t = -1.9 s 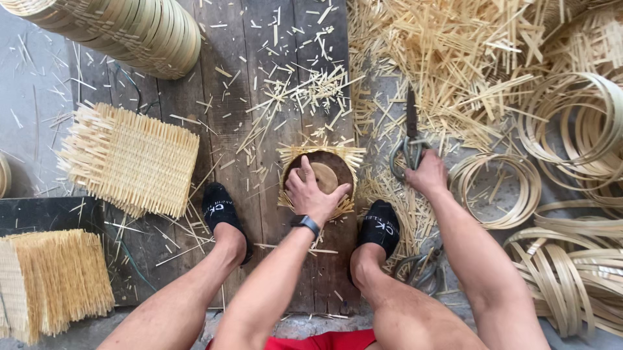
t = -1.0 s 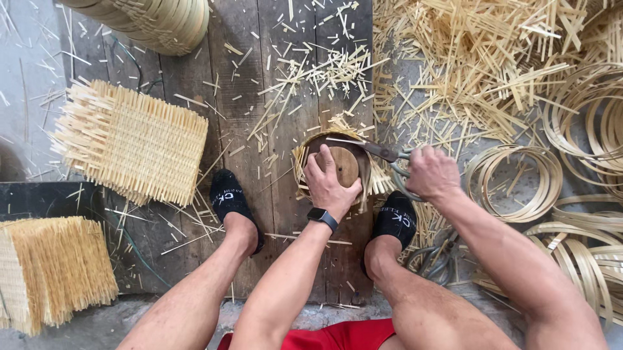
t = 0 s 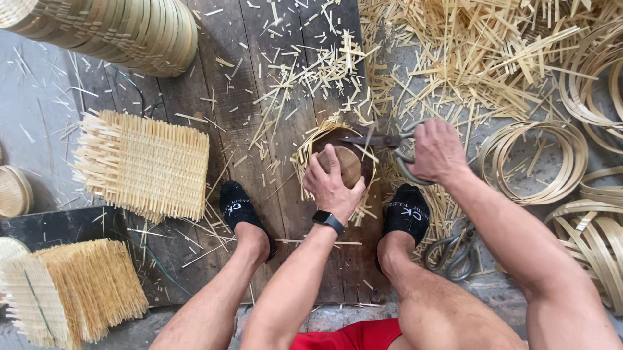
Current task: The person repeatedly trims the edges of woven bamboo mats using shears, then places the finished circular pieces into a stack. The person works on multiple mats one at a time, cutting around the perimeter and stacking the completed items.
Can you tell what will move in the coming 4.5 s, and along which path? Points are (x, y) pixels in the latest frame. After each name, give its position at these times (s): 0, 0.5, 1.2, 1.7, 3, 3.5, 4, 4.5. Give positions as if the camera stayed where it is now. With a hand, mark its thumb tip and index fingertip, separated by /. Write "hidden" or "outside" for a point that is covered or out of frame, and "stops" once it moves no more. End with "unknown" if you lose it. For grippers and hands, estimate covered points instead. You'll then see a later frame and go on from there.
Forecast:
left hand: (362, 178)/(328, 141) (360, 185)/(345, 143) (365, 174)/(314, 146) (364, 180)/(327, 143) (359, 183)/(334, 140) (351, 198)/(353, 149) (348, 199)/(345, 160) (359, 200)/(364, 154)
right hand: (402, 156)/(428, 140) (410, 143)/(421, 140) (401, 150)/(426, 136) (400, 153)/(420, 133) (404, 150)/(418, 135) (415, 145)/(428, 145) (406, 151)/(424, 140) (404, 157)/(423, 140)

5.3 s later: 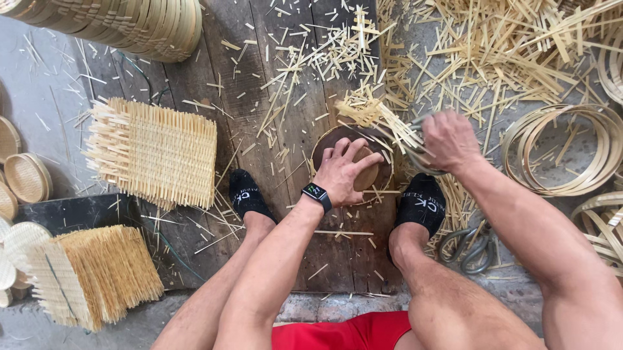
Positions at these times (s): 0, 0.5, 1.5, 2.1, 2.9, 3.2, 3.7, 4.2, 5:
large metal shears: (413, 142) (473, 93) (468, 100) stops
round wooden mold: (353, 162) (353, 166) (356, 168) (360, 156) (372, 166) (408, 186) (410, 191) (415, 186) (365, 149)
round woven bamboo tray: (352, 162) (353, 163) (356, 165) (360, 157) (358, 156) (324, 146) (333, 113) hidden hidden
left hand: (358, 200)/(380, 158) (344, 134)/(325, 114) (321, 165)/(315, 161) (341, 181)/(341, 178) (337, 157)/(345, 145) (283, 123)/(286, 133) (318, 160)/(332, 141) outside (238, 134)/(196, 108)
right hand: (415, 145)/(437, 126) (451, 125)/(507, 103) (389, 169)/(391, 171) (387, 172)/(385, 174) (374, 180)/(394, 146) (439, 188)/(416, 173) (440, 190)/(415, 182) (444, 184)/(422, 177) (387, 149)/(381, 143)

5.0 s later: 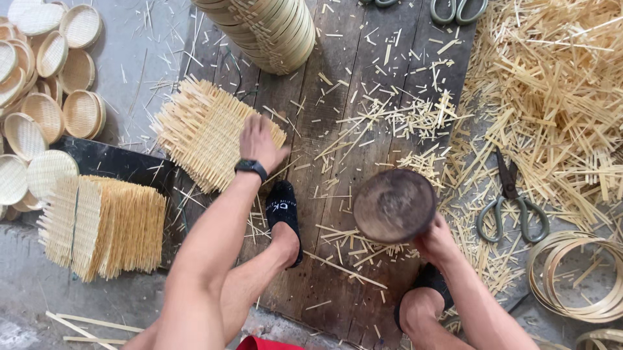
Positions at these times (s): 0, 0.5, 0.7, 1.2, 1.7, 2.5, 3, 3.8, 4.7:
woven bamboo mat: (219, 136) (212, 136) (314, 152) (382, 198) (378, 199) (389, 203) stops
thin bamboo hoop: hidden hidden hidden hidden hidden (588, 250) (472, 282) (439, 303) (405, 244)
left hand: (287, 149)/(262, 113) (242, 152)/(243, 141) (321, 179)/(326, 177) (375, 258)/(386, 243) (338, 195)/(333, 186) (364, 168)/(360, 153) (428, 207)/(446, 227) (392, 182)/(396, 226) (388, 181)/(373, 197)
right hand: (414, 214)/(409, 206) (427, 229)/(418, 223) (435, 222)/(425, 215) (416, 216)/(423, 212) (419, 220)/(428, 215) (582, 284)/(580, 275) (525, 256)/(535, 223) (407, 230)/(413, 222) (467, 204)/(482, 240)

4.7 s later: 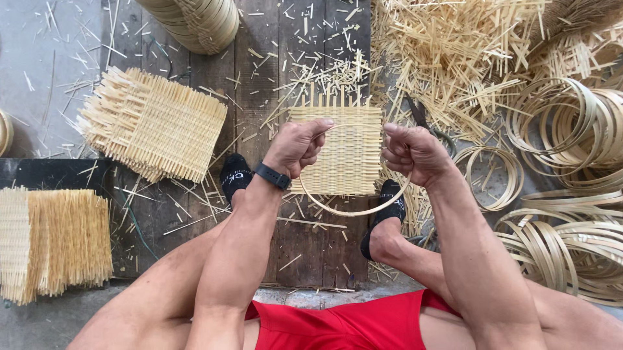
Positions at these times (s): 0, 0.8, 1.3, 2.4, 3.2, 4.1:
thin bamboo hoop: (352, 170) (332, 156) (330, 155) (337, 154) (336, 169) (332, 155)
left hand: (328, 120)/(318, 138) (298, 152)/(294, 146) (295, 152)/(290, 149) (318, 133)/(313, 126) (329, 129)/(330, 136) (328, 194)/(334, 190)
right hand: (391, 124)/(408, 150) (366, 150)/(372, 145) (364, 149)/(368, 146) (331, 197)/(329, 150) (343, 132)/(342, 132) (416, 164)/(428, 154)

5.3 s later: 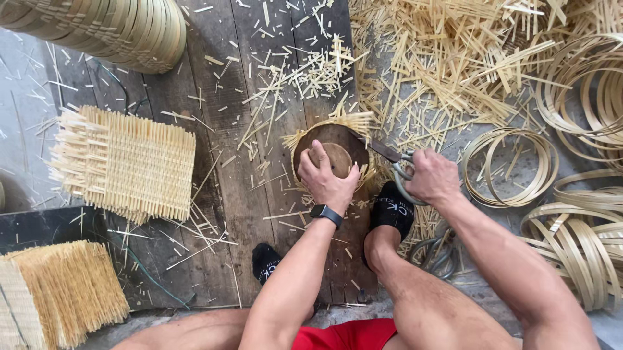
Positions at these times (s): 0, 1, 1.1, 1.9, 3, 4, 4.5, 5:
large metal shears: (397, 160) (381, 141) (379, 140) (390, 146) (441, 182) (384, 150) (391, 144) (395, 150)
left hand: (355, 164)/(316, 137) (349, 182)/(342, 138) (348, 182)/(342, 139) (334, 193)/(353, 154) (405, 194)/(397, 173) (349, 178)/(325, 144) (348, 182)/(340, 145) (351, 184)/(343, 148)
right hand: (407, 170)/(420, 165) (395, 150)/(416, 134) (394, 147)/(412, 133) (416, 150)/(424, 149) (438, 207)/(415, 205) (401, 157)/(414, 152) (410, 146)/(422, 146) (398, 161)/(427, 148)

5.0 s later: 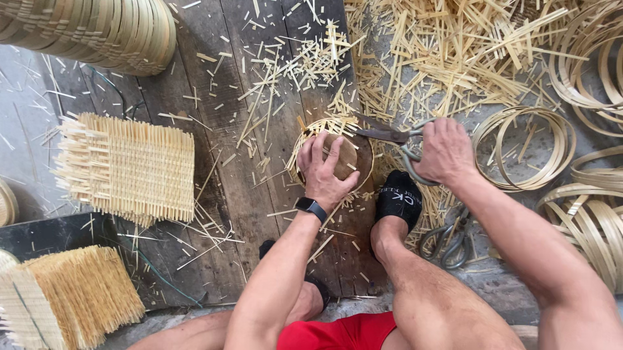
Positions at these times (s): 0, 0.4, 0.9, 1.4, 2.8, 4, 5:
large metal shears: (399, 138) (390, 134) (392, 137) (389, 138) (399, 126) (434, 106) (434, 106)
left hand: (355, 176)/(344, 140) (359, 168)/(315, 137) (355, 173)/(329, 133) (359, 176)/(330, 135) (343, 196)/(357, 159) (302, 161)/(296, 153) (311, 180)/(311, 171)
right hand: (403, 150)/(432, 134) (411, 137)/(421, 130) (403, 138)/(419, 129) (405, 139)/(415, 126) (404, 134)/(422, 132) (369, 169)/(374, 167) (365, 165)/(371, 158)

